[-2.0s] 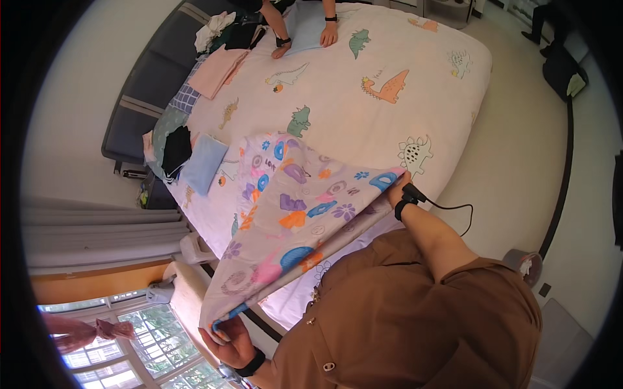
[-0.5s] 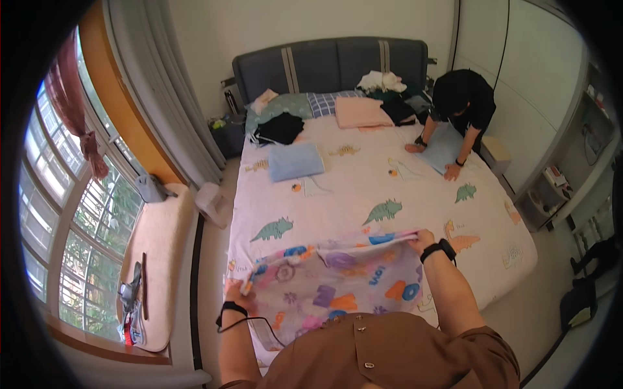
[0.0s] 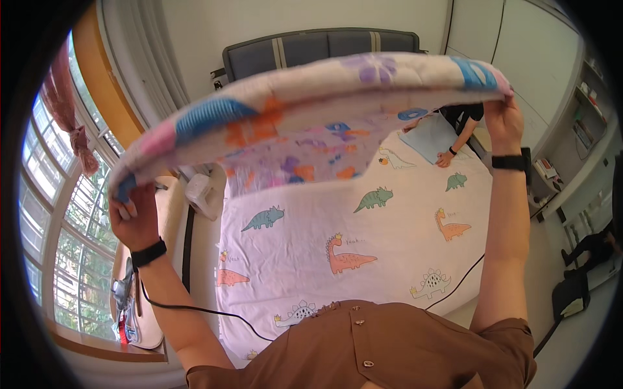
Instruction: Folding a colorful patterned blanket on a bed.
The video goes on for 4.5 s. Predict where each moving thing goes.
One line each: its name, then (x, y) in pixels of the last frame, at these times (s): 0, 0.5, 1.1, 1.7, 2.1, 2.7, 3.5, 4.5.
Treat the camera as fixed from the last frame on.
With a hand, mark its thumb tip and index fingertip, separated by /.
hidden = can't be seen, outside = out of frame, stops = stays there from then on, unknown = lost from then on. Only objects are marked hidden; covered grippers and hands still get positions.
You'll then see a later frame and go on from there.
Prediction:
colorful LOVE-patterned blanket: (302, 126) (338, 238) (330, 256) (334, 254) (335, 250) (335, 249) (330, 250) (330, 253)
left hand: (112, 197)/(119, 187) (231, 302)/(236, 298) (255, 334)/(257, 336) (259, 338)/(259, 340) (245, 329)/(246, 327) (248, 333)/(243, 326) (255, 335)/(251, 328) (264, 340)/(264, 343)
right hand: (509, 89)/(502, 80) (454, 267)/(450, 262) (433, 318)/(430, 314) (428, 318)/(429, 313) (439, 314)/(440, 309) (434, 322)/(433, 318) (409, 315)/(403, 319) (404, 310)/(400, 310)

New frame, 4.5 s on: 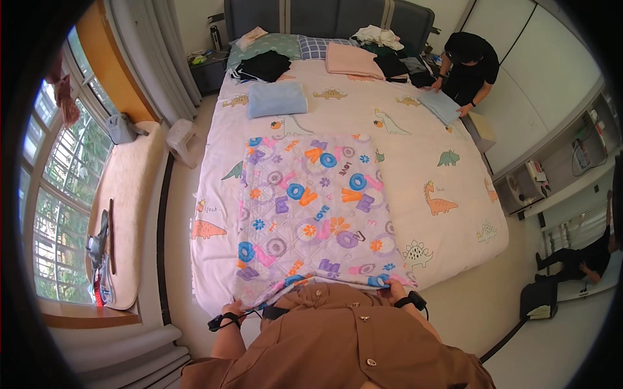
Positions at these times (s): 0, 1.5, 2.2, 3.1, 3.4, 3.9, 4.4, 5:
colorful LOVE-patterned blanket: (315, 211) (320, 254) (313, 233) (317, 195) (317, 201) (325, 189) (323, 191) (402, 253)
left hand: (239, 301)/(239, 303) (244, 344)/(245, 343) (233, 285)/(237, 283) (236, 285)/(235, 265) (293, 290)/(293, 288) (352, 250)/(348, 244) (316, 232)/(320, 239) (289, 215)/(303, 213)
right hand: (387, 280)/(382, 280) (401, 327)/(399, 327) (409, 280)/(407, 278) (452, 210)/(445, 205) (392, 248)/(388, 250) (368, 244)/(339, 252) (366, 254)/(354, 250) (521, 318)/(523, 299)

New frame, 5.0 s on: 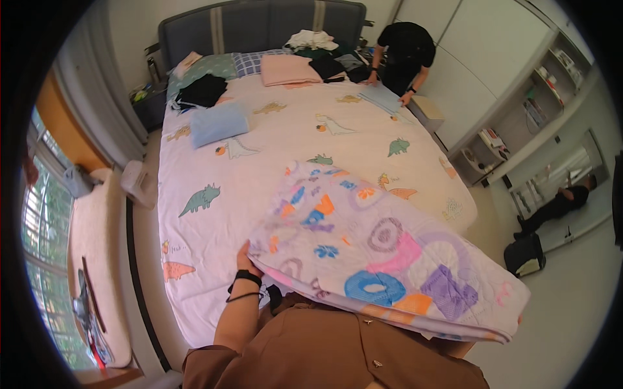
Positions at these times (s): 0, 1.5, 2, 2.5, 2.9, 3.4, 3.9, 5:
colorful LOVE-patterned blanket: (370, 253) (274, 233) (276, 240) stops
left hand: (249, 241)/(262, 236) (234, 332)/(234, 332) (235, 322)/(229, 319) (253, 318)/(242, 311) (287, 300)/(284, 285) (225, 327)/(215, 321) (276, 255)/(268, 236) (255, 235)/(233, 220)
right hand: (507, 289)/(504, 270) (407, 252)/(404, 256) (367, 286)/(368, 288) (365, 278)/(370, 272) (313, 285)/(305, 276) (371, 268)/(374, 255) (279, 250)/(274, 234) (258, 209)/(254, 197)

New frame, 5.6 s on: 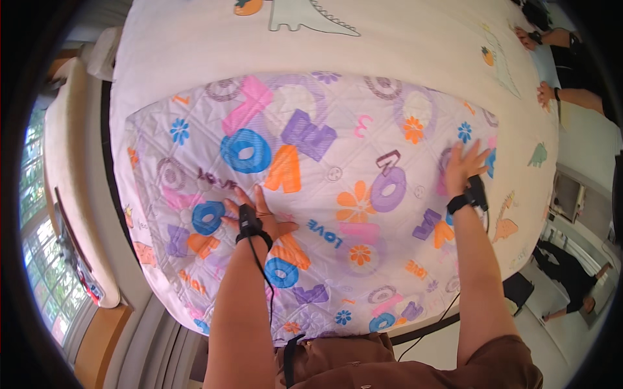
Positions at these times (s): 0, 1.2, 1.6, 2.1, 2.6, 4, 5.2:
left hand: (294, 230)/(252, 188) (279, 141)/(275, 101) (147, 199)/(131, 188) (294, 219)/(247, 176) (292, 214)/(248, 168) (284, 337)/(274, 321) (257, 337)/(246, 323)

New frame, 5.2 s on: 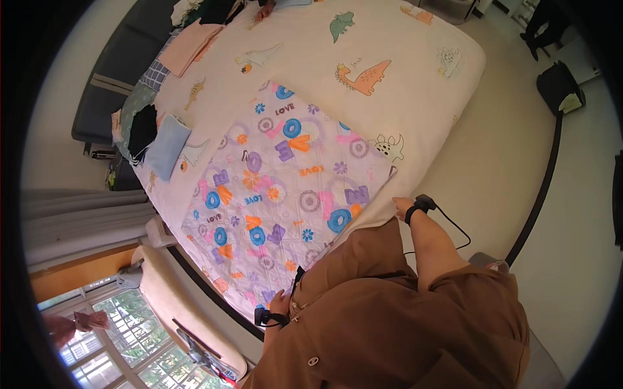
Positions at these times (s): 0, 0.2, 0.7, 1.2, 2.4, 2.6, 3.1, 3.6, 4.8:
colorful LOVE-patterned blanket: (273, 190) (273, 190) (273, 190) (273, 190) (257, 203) (257, 200) (272, 188) (266, 194) (232, 198)
left hand: (288, 295)/(283, 292) (290, 299)/(284, 294) (305, 311)/(296, 309) (295, 298)/(288, 296) (276, 289)/(284, 286) (271, 294)/(279, 287) (251, 301)/(256, 296) (207, 312)/(209, 301) (151, 345)/(148, 331)
right hand: (390, 199)/(393, 202) (391, 179)/(394, 182) (386, 169)/(391, 168) (385, 164)/(386, 162) (327, 124)/(325, 122) (328, 127)/(328, 124) (337, 150)/(339, 144) (362, 128)/(357, 126) (305, 30)/(283, 31)

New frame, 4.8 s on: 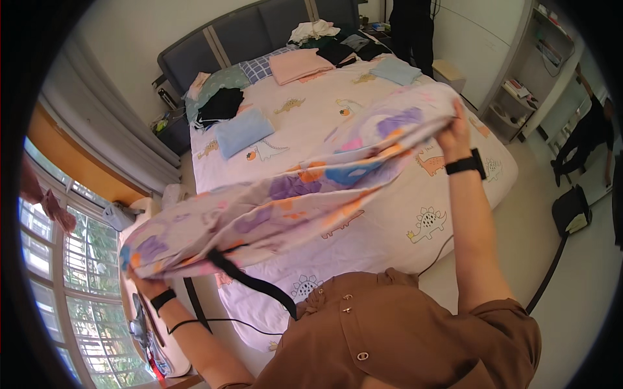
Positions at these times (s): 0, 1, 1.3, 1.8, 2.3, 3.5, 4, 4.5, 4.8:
colorful LOVE-patterned blanket: (297, 194) (302, 228) (302, 215) (318, 198) (316, 197) (313, 201) (294, 200) (286, 210) (292, 213)
left hand: (130, 266)/(137, 251) (226, 308)/(224, 304) (249, 229)/(245, 219) (349, 229)/(343, 206) (348, 221)/(343, 201) (347, 250)/(337, 222) (302, 267)/(276, 259) (275, 279)/(250, 277) (279, 272)/(256, 265)
right hand: (453, 101)/(438, 95) (411, 211)/(407, 209) (361, 195)/(357, 191) (359, 223)/(356, 214) (354, 223)/(349, 213) (344, 213)/(342, 210) (295, 149)/(288, 151) (298, 159)/(291, 159) (301, 171)/(295, 170)

